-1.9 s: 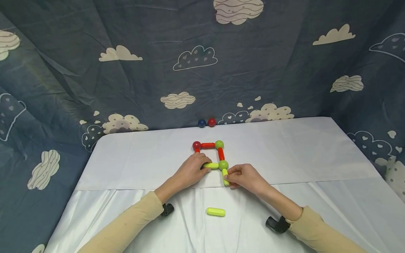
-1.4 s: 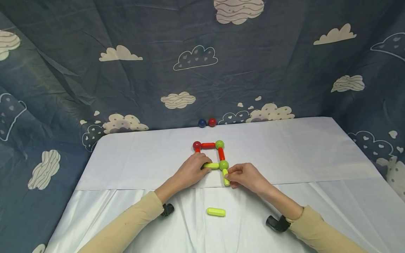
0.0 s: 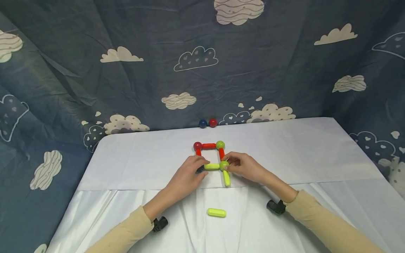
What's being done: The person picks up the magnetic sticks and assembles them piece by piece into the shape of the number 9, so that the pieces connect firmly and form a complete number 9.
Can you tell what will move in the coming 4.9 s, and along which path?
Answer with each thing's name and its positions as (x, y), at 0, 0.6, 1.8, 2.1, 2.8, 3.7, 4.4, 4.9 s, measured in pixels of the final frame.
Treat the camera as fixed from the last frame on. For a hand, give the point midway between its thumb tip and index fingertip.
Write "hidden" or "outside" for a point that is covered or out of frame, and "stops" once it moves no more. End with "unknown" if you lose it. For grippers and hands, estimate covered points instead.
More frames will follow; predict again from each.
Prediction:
blue magnetic ball: (203, 124) (203, 124) (203, 126) (203, 126) (214, 159) (230, 191) stops
left hand: (214, 167) (203, 126) (210, 125) (210, 126) (222, 160) (236, 192) stops

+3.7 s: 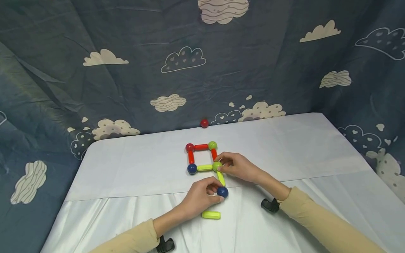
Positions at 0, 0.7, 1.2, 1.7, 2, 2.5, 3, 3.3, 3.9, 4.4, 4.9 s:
lime green magnetic stick: (211, 214) (211, 214) (211, 214) (211, 214) (211, 214) (211, 214) (211, 214) (211, 214) (211, 213) (207, 201) (209, 193)
left hand: (229, 193) (229, 191) (229, 191) (229, 191) (229, 191) (229, 191) (228, 190) (220, 192) (218, 213) (213, 201) (215, 194)

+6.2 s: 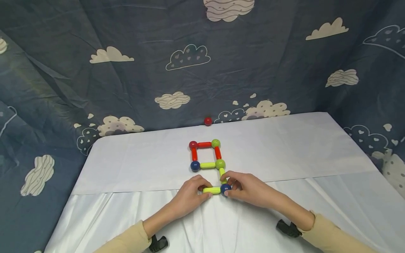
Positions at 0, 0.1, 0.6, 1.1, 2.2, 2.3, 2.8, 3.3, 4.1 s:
red magnetic ball: (208, 121) (208, 121) (208, 121) (208, 121) (208, 121) (206, 121) (201, 139) (196, 191) (196, 193)
left hand: (218, 191) (218, 191) (212, 162) (209, 122) (214, 121) (213, 121) (208, 139) (203, 189) (203, 191)
right hand: (228, 186) (228, 189) (229, 190) (229, 191) (229, 191) (229, 192) (228, 190) (228, 190) (219, 190)

